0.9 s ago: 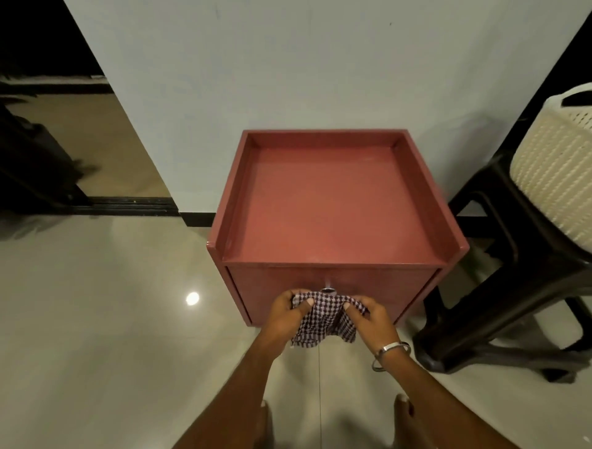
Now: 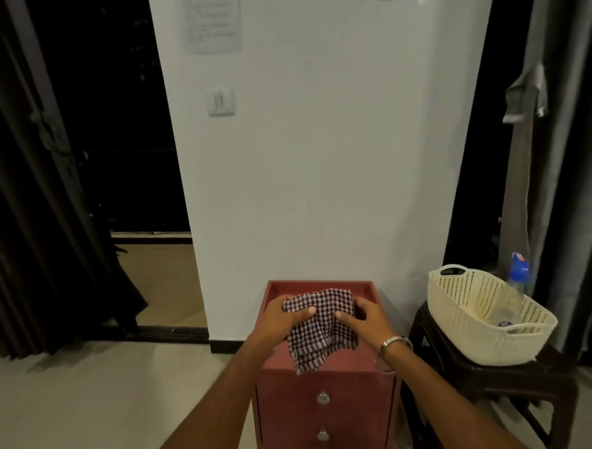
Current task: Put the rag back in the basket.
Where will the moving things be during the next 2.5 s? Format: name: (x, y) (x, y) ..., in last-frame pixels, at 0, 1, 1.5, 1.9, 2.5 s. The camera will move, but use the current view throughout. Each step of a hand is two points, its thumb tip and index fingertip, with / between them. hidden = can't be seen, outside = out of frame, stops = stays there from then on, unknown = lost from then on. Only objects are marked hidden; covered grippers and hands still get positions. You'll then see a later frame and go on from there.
checkered rag: (320, 326) (341, 275) (358, 249) (366, 212) (424, 172)
left hand: (316, 312)/(305, 305) (321, 254)/(330, 252) (349, 225)/(355, 219) (368, 193)/(371, 189) (441, 154)/(430, 156)
right hand: (335, 311)/(339, 299) (368, 254)/(362, 245) (362, 230)/(353, 235) (368, 203)/(354, 213) (435, 157)/(429, 163)

